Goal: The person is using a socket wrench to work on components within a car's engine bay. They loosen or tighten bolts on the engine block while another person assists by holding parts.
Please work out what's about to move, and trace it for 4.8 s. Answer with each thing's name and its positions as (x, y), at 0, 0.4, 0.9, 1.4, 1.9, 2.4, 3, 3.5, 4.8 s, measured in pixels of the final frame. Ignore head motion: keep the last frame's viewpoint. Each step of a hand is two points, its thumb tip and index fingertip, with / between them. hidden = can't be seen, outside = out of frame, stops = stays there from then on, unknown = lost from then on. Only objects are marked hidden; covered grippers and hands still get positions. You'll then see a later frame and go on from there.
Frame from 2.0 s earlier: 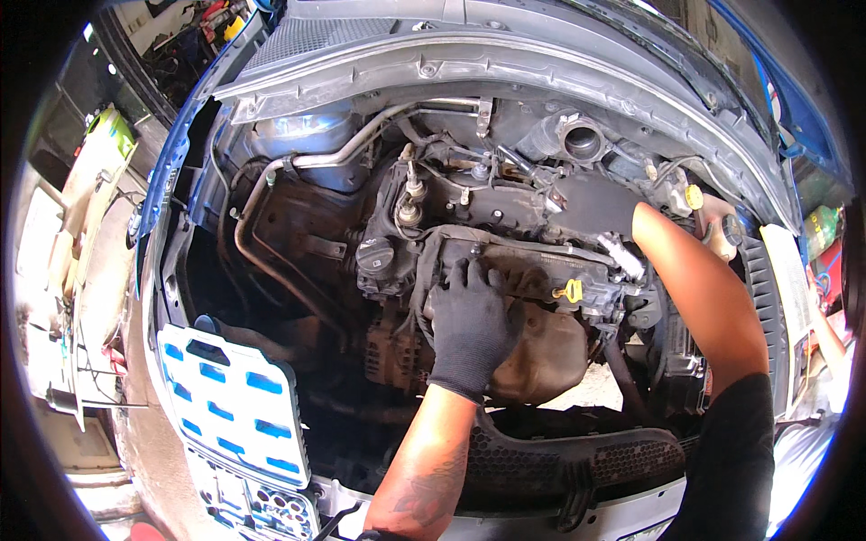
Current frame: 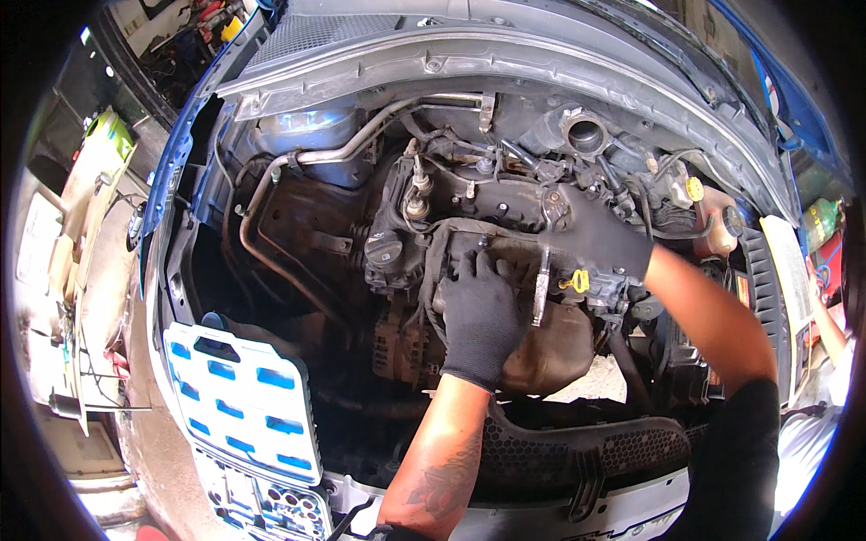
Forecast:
chrome ratchet socket wrench with extension: (545, 260) (560, 250) (591, 237) (595, 204) (595, 195) (602, 185) (593, 127) (566, 160) (546, 195)
right hand: (543, 239)/(544, 214) (550, 317)/(551, 294) (618, 278)/(607, 224) (586, 219)/(593, 217) (588, 209)/(589, 210) (583, 189)/(574, 179) (556, 130)/(569, 96) (527, 162)/(541, 134) (555, 204)/(548, 180)

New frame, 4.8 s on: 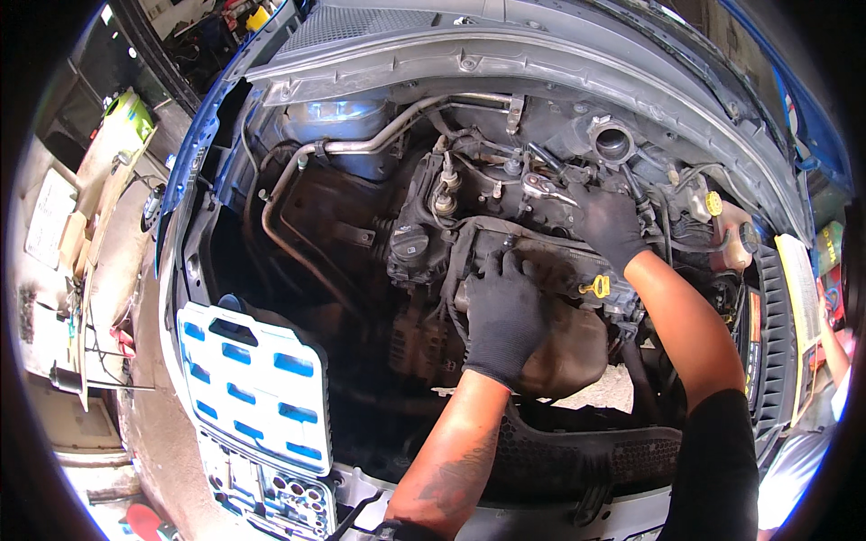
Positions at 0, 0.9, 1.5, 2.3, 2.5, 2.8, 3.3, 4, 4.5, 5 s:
chrome ratchet socket wrench with extension: (571, 200) (557, 222) (564, 200) (562, 251) (567, 249) (549, 252) (556, 179) (540, 176) (482, 240) (505, 156)
left hand: (545, 298)/(520, 264) (539, 300)/(520, 274) (536, 305)/(519, 262) (536, 302)/(517, 267) (547, 291)/(541, 241) (533, 257)/(539, 229) (555, 185)/(533, 180) (530, 185)/(512, 178) (489, 227)/(497, 206) (490, 177)/(482, 171)
right hand: (580, 210)/(575, 186) (570, 242)/(558, 202) (572, 208)/(577, 185) (591, 287)/(582, 250) (625, 320)/(630, 281) (640, 455)/(650, 428) (631, 433)/(635, 417) (609, 431)/(619, 408) stops

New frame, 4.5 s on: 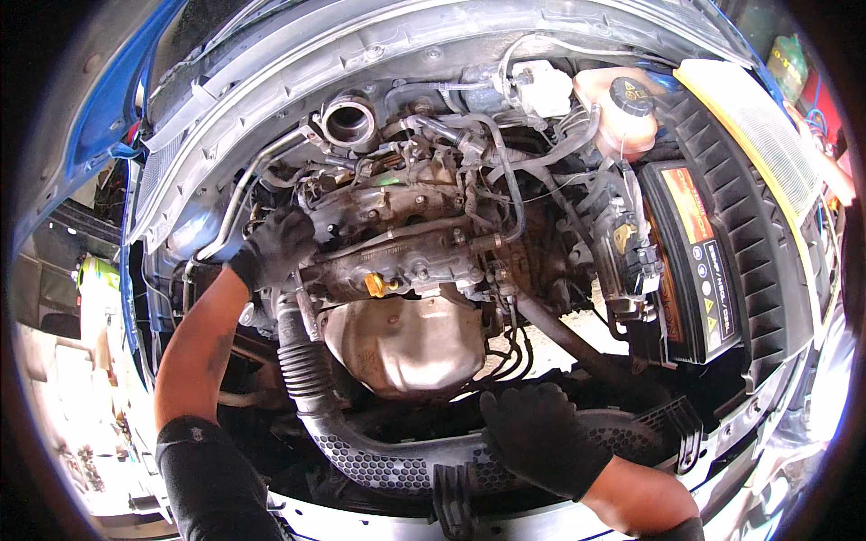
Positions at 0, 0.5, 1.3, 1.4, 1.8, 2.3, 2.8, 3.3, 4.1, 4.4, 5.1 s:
chrome ratchet socket wrench with extension: (298, 281) (317, 182) (326, 191) (334, 252) (308, 188) (290, 200) (305, 255) (322, 248) (274, 194) (252, 223) (299, 247)
left hand: (301, 265)/(297, 245) (311, 209)/(307, 207) (311, 219)/(308, 218) (306, 237)/(311, 224) (291, 221)/(287, 216) (278, 215)/(281, 205) (288, 236)/(291, 226) (305, 224)/(302, 222) (253, 208)/(251, 197) (238, 231)/(239, 226) (283, 249)/(284, 236)
right hand: (494, 433)/(494, 406) (491, 431)/(498, 403) (490, 430)/(499, 406) (487, 433)/(496, 410) (487, 432)/(493, 418) (476, 436)/(487, 429) (481, 439)/(488, 431) (490, 431)/(495, 422) (485, 433)/(495, 413) (487, 433)/(497, 415) (495, 432)/(501, 409)

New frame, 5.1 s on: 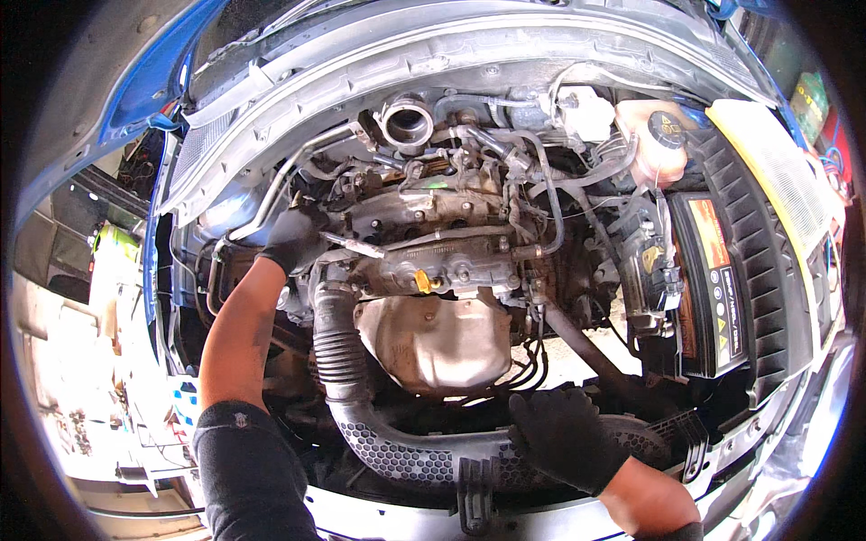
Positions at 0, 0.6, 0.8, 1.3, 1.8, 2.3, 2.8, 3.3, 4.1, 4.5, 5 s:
chrome ratchet socket wrench with extension: (336, 239) (334, 227) (330, 225) (325, 209) (328, 192) (329, 241) (326, 225) (323, 201) (291, 282) (316, 243) (328, 174)
left hand: (319, 239)/(320, 227) (385, 229)/(370, 223) (380, 220)/(368, 221) (377, 198)/(368, 199) (376, 182)/(367, 181) (373, 253)/(359, 241) (379, 227)/(363, 230) (386, 178)/(370, 177) (309, 290)/(308, 276) (360, 244)/(342, 247) (359, 161)/(347, 158)
right hand: (516, 432)/(524, 410) (513, 434)/(517, 412) (511, 441)/(512, 419) (497, 459)/(510, 427) (500, 468)/(511, 427) (500, 449)/(518, 428) (497, 443)/(522, 425) (502, 459)/(531, 439) (501, 450)/(528, 432) (497, 459)/(529, 438) (497, 466)/(522, 442)

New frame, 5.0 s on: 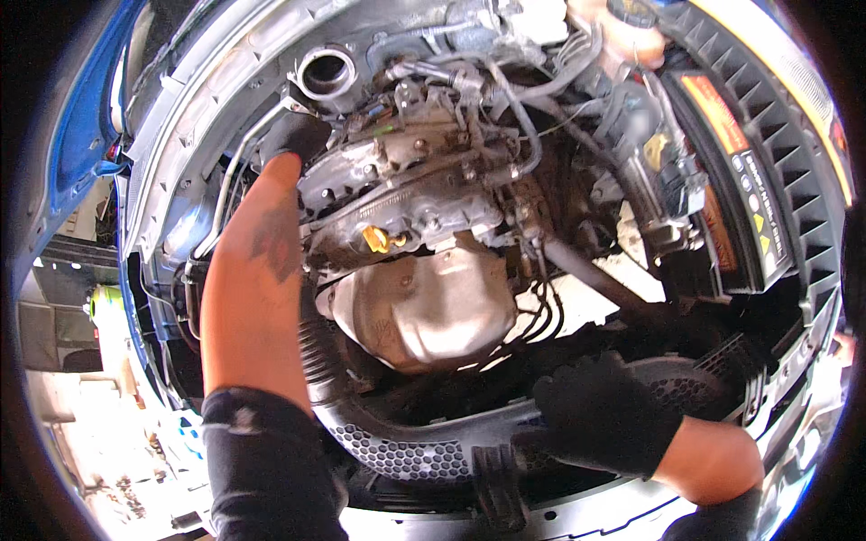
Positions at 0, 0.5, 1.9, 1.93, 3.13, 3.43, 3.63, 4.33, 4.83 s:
chrome ratchet socket wrench with extension: (281, 151) (265, 245) (271, 228) (277, 211) (280, 184) (287, 207) (273, 165) (292, 221) (280, 243)
left hand: (309, 129)/(298, 130) (295, 265)/(282, 258) (278, 219)/(271, 208) (280, 214)/(271, 204) (269, 206)/(269, 200) (274, 214)/(269, 205) (267, 193)/(259, 203) (277, 216)/(265, 207) (273, 219)/(271, 206)

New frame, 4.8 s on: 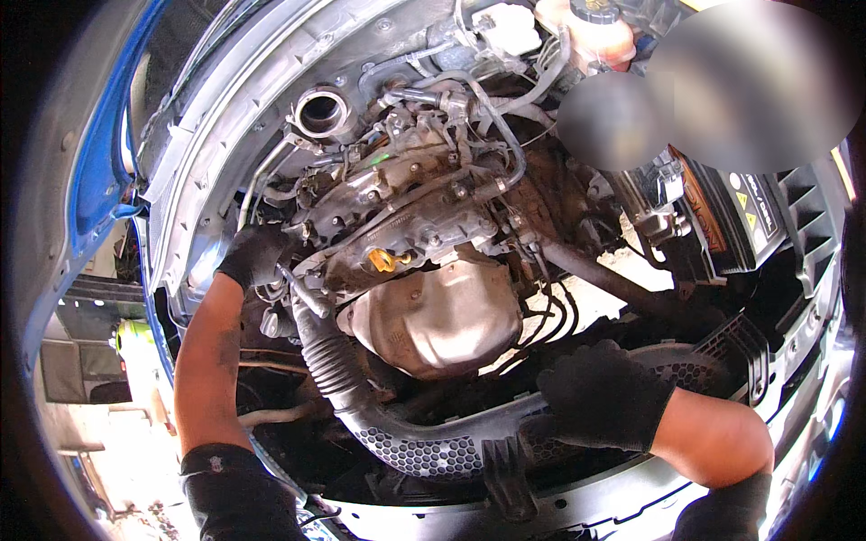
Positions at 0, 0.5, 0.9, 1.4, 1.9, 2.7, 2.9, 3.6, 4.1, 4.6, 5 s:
chrome ratchet socket wrench with extension: (291, 279) (281, 245) (283, 240) (283, 241) (289, 253) (255, 226) (264, 223) (313, 248) (321, 183) (296, 187) (275, 168)
left hand: (282, 257)/(278, 245) (275, 249)/(275, 246) (274, 259)/(276, 248) (272, 252)/(272, 243) (269, 254)/(267, 248) (239, 223)/(238, 210) (250, 224)/(250, 208) (291, 241)/(291, 228) (306, 215)/(300, 213) (293, 210)/(287, 208) (272, 189)/(264, 185)

